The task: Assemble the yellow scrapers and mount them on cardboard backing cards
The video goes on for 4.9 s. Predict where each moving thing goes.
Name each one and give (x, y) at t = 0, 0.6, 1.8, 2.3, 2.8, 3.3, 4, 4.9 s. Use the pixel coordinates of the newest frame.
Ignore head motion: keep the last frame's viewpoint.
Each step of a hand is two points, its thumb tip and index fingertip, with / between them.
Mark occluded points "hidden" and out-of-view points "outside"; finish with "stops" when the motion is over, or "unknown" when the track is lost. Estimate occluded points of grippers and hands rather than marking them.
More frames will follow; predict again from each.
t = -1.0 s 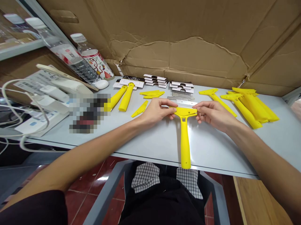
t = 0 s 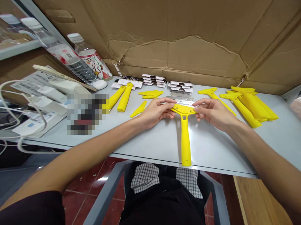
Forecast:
yellow scraper with blade: (185, 129) (183, 130) (184, 130) (183, 131) (182, 137) (181, 134) (184, 131) (185, 132)
left hand: (175, 105)/(176, 103) (175, 107)/(177, 105) (177, 108)/(179, 113) (177, 109)/(178, 115) (181, 117)/(182, 125) (178, 111)/(183, 116) (173, 103)/(177, 108) (177, 108)/(178, 114)
right hand: (191, 110)/(194, 106) (190, 113)/(192, 108) (189, 114)/(191, 112) (188, 113)/(190, 111) (181, 117)/(181, 119) (182, 115)/(183, 116) (185, 115)/(188, 112) (186, 115)/(188, 112)

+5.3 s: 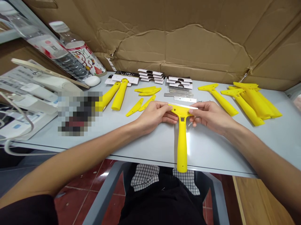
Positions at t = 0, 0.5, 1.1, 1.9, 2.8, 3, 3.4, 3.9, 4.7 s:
yellow scraper with blade: (182, 132) (182, 131) (181, 129) (181, 129) (180, 130) (180, 130) (181, 129) (184, 134) (187, 140)
small metal screw: hidden hidden hidden hidden hidden hidden (201, 103) (187, 111) (180, 115)
left hand: (174, 108)/(177, 112) (173, 109)/(178, 112) (173, 106)/(176, 111) (172, 106)/(176, 111) (173, 105)/(176, 110) (173, 105)/(176, 110) (173, 106)/(176, 110) (176, 109)/(179, 115) (181, 113)/(185, 119)
right hand: (186, 114)/(188, 112) (195, 102)/(198, 108) (211, 107)/(206, 108) (210, 106)/(202, 106) (207, 105)/(202, 108) (208, 106)/(206, 109) (203, 103)/(202, 105) (190, 111)/(187, 112) (183, 114)/(181, 119)

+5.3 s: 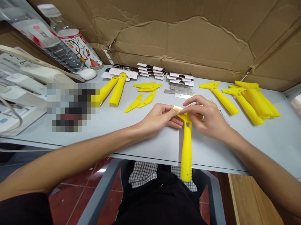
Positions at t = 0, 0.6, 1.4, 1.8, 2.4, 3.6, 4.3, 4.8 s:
yellow scraper with blade: (187, 137) (187, 137) (187, 138) (187, 137) (183, 125) (174, 115) (171, 114) (172, 113)
small metal screw: (180, 112) (180, 112) (181, 113) (180, 113) (175, 103) hidden hidden hidden
left hand: (182, 111)/(184, 117) (181, 110)/(185, 116) (181, 112)/(184, 118) (181, 111)/(185, 117) (175, 100)/(176, 106) (183, 116)/(182, 94) (175, 115)/(180, 93) (174, 114)/(177, 94)
right hand: (193, 112)/(181, 116) (192, 112)/(181, 115) (192, 111)/(182, 115) (192, 111)/(181, 112) (189, 103)/(189, 104) (189, 104)/(192, 107) (187, 107)/(190, 109) (185, 108)/(189, 109)

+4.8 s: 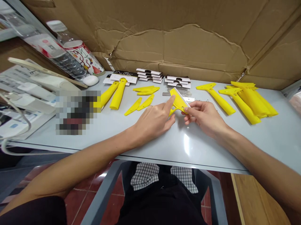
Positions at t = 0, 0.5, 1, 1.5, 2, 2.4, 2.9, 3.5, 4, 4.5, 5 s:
yellow scraper with blade: (169, 115) (161, 115) (161, 118) (162, 117) (162, 117) (162, 118) (162, 117) (161, 117) (165, 122) stops
left hand: (172, 115)/(174, 97) (174, 113)/(175, 109) (177, 115)/(167, 114) (177, 113)/(168, 112) (178, 114)/(168, 113) (178, 116)/(167, 113) (178, 114)/(167, 113) (177, 115)/(167, 114) (182, 119)/(171, 118) (184, 124)/(172, 121) (182, 122)/(174, 120)
right hand: (181, 109)/(185, 111) (200, 89)/(202, 94) (203, 99)/(200, 103) (207, 105)/(199, 107) (205, 106)/(200, 108) (205, 108)/(201, 110) (206, 108)/(199, 106) (207, 109)/(203, 110) (192, 110)/(192, 113) (192, 108)/(189, 114) (190, 109)/(186, 116)

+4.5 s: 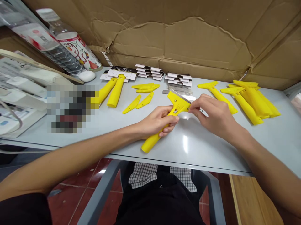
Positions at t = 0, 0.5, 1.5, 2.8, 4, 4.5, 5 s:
yellow scraper with blade: (166, 122) (167, 122) (166, 123) (162, 118) stops
small metal screw: (175, 100) (176, 100) (175, 100) (169, 96) (171, 98) (171, 97) (169, 97)
small metal screw: (189, 109) (188, 110) (188, 108) (181, 102) (182, 104) stops
left hand: (185, 123)/(173, 120) (183, 121)/(175, 119) (184, 122)/(174, 118) (176, 111)/(167, 111) (179, 116)/(171, 113) stops
right hand: (194, 107)/(191, 114) (191, 108)/(188, 115) (193, 106)/(188, 110) (209, 109)/(204, 107) (204, 104)/(202, 102) (206, 101)/(210, 102) (212, 97)/(209, 103)

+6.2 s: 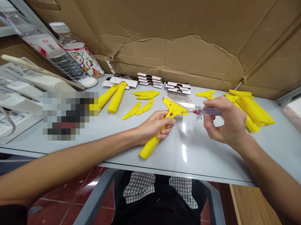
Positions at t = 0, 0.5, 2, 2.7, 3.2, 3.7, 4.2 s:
right hand: (205, 116)/(200, 106) (205, 114)/(199, 114) (202, 112)/(212, 111) (204, 112)/(210, 109) (203, 113)/(209, 110) (202, 115)/(207, 111) (200, 113)/(208, 111)

